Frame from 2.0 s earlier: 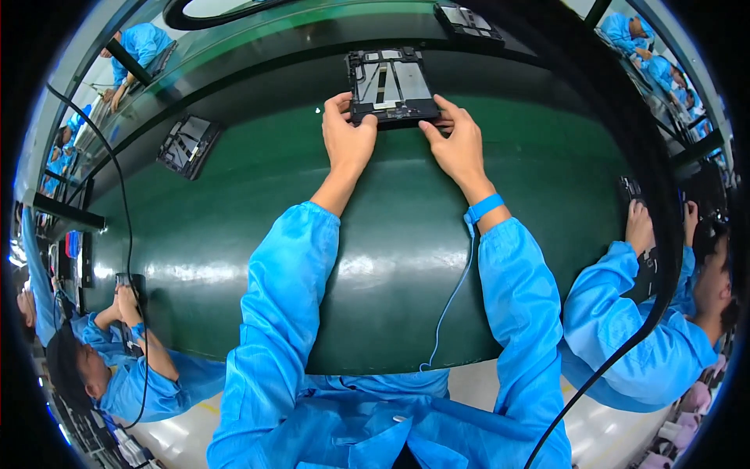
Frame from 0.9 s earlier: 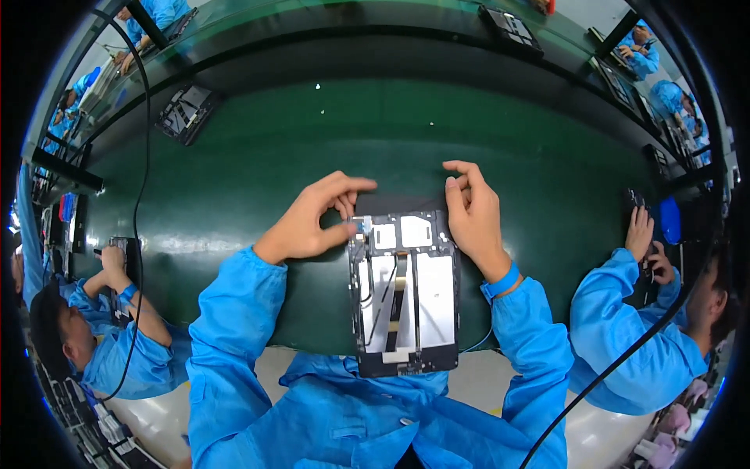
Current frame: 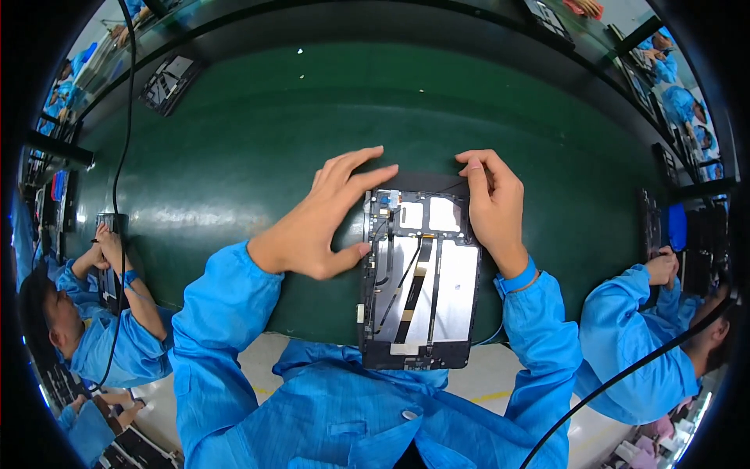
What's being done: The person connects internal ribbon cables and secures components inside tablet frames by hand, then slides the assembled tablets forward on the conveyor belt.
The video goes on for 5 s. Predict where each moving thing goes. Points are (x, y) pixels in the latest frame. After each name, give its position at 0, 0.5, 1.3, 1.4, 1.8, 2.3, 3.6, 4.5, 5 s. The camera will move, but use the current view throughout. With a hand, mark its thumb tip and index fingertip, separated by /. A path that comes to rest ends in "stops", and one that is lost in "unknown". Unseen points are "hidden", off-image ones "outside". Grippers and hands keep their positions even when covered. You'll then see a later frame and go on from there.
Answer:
open tablet frame with ribbon cables: (421, 277) (423, 284) (401, 270) (397, 270) (390, 270) (389, 273) (393, 267) (395, 258) (392, 257)
left hand: (367, 252)/(394, 177) (397, 375)/(413, 370) (337, 218)/(360, 179) (339, 232)/(368, 184) (340, 242)/(367, 189) (343, 244)/(369, 192) (349, 239)/(379, 189) (364, 224)/(378, 186) (355, 223)/(376, 185)
right hand: (470, 159)/(461, 158) (470, 182)/(452, 184) (446, 193)/(433, 185) (443, 196)/(431, 188) (411, 221)/(406, 210) (406, 219)/(406, 214) (406, 216)/(408, 210) (416, 233)/(411, 228) (410, 243)/(413, 238)

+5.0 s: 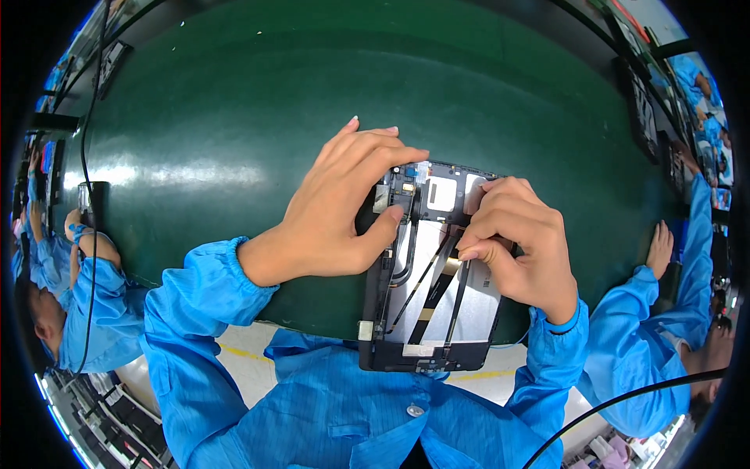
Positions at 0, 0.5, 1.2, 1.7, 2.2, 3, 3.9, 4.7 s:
open tablet frame with ribbon cables: (435, 266) (437, 261) (446, 232) (447, 236) (455, 230) (457, 219) (521, 273) (532, 298)
left hand: (383, 211)/(421, 157) (377, 210)/(418, 157) (369, 228)/(396, 205) (371, 225)/(397, 205) (377, 220)/(411, 199) (432, 248)/(412, 199) (493, 281)/(495, 248) (525, 326)/(510, 294)
right hand: (464, 249)/(470, 244) (472, 244)/(478, 240) (465, 250)/(466, 236) (466, 253)/(468, 236) (473, 244)/(470, 219) (475, 233)/(473, 209) (559, 237)/(561, 218) (587, 261)/(591, 226)

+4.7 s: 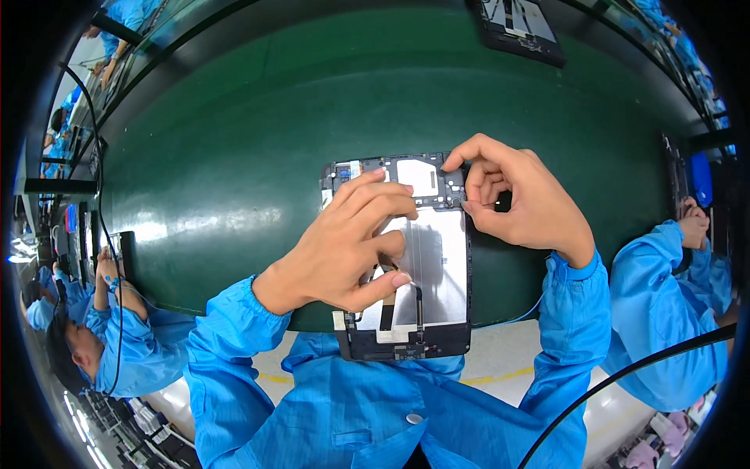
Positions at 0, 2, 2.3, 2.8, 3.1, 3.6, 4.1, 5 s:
open tablet frame with ribbon cables: (398, 254) (436, 250) (426, 243) (449, 238) (459, 242) (450, 243) (437, 236) (449, 231)
left hand: (402, 284)/(382, 256) (449, 262)/(469, 208) (443, 255)/(462, 206) (458, 241)/(473, 205) (463, 243)/(485, 213) (458, 247)/(466, 231) (441, 247)/(442, 237) (447, 243)/(451, 232)
right hand: (471, 206)/(451, 169) (498, 205)/(470, 151) (493, 200)/(466, 141) (505, 196)/(480, 145) (512, 197)/(487, 149) (498, 181)/(486, 142) (464, 172)/(460, 164) (485, 174)/(463, 126)

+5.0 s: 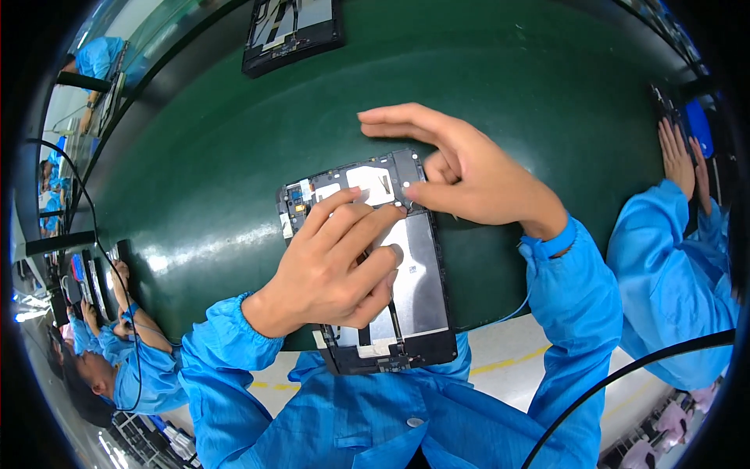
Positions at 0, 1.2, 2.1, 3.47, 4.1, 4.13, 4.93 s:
open tablet frame with ribbon cables: (370, 260) (342, 266) (281, 323) (281, 309) (279, 298) (277, 298) (281, 286)
left hand: (378, 271)/(378, 259) (346, 275)/(341, 265) (254, 375)/(261, 350) (255, 367)/(258, 349) (249, 346)/(251, 318) (248, 344)/(248, 318) (256, 360)/(257, 309)
right hand: (411, 187)/(374, 135) (393, 215)/(354, 154) (281, 338)/(257, 336) (273, 320)/(262, 316) (276, 303)/(255, 301) (276, 302)/(254, 300) (278, 293)/(256, 293)

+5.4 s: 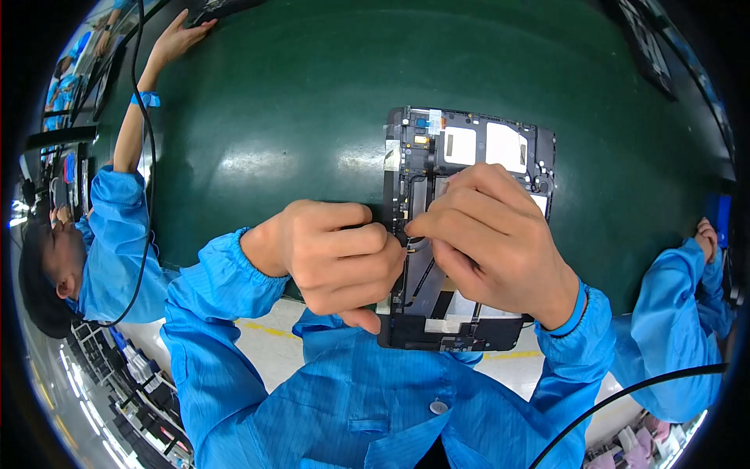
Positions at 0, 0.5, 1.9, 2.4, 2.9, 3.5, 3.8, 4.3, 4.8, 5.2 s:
open tablet frame with ribbon cables: (464, 230) (469, 228) (445, 250) (469, 243) (475, 256) (530, 286) (563, 196) outside hidden hidden
left hand: (381, 338)/(391, 252) (399, 315)/(389, 251) (360, 265)/(372, 226) (373, 216)/(387, 179) (381, 235)/(401, 186) (450, 418)/(495, 408) (466, 352)/(530, 348) outside outside outside
right hand: (444, 239)/(424, 229) (447, 236)/(427, 229) (412, 197)/(385, 157) (435, 156)/(403, 111) (448, 174)/(417, 127) (651, 69)/(659, 47) (658, 76)/(666, 59) (662, 69)/(655, 46) unknown

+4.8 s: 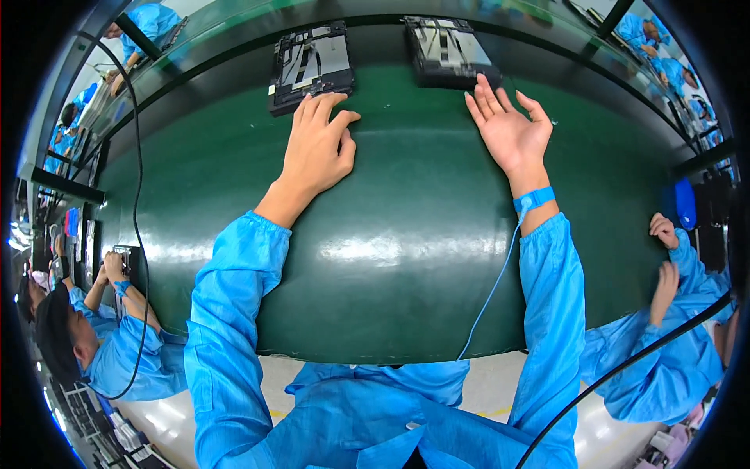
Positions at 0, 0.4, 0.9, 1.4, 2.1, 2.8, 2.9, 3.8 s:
open tablet frame with ribbon cables: (312, 67) (230, 103) stops
open tablet frame with ribbon cables: (451, 53) (438, 46) (422, 77) (426, 289) (411, 282) (417, 278) (417, 277) (427, 269)
left hand: (344, 133)/(353, 117) (348, 138)/(359, 123) (334, 146)/(348, 134) (328, 239)/(336, 238) (330, 248)/(332, 241) (349, 247)/(373, 186) (351, 247)/(375, 186) (365, 243)/(399, 184)
right hand: (517, 92)/(494, 82) (516, 83)/(493, 80) (490, 119)/(475, 115) (479, 370)/(488, 359) (436, 209)/(438, 182) (398, 213)/(400, 206) (402, 208)/(403, 201) (414, 207)/(416, 200)

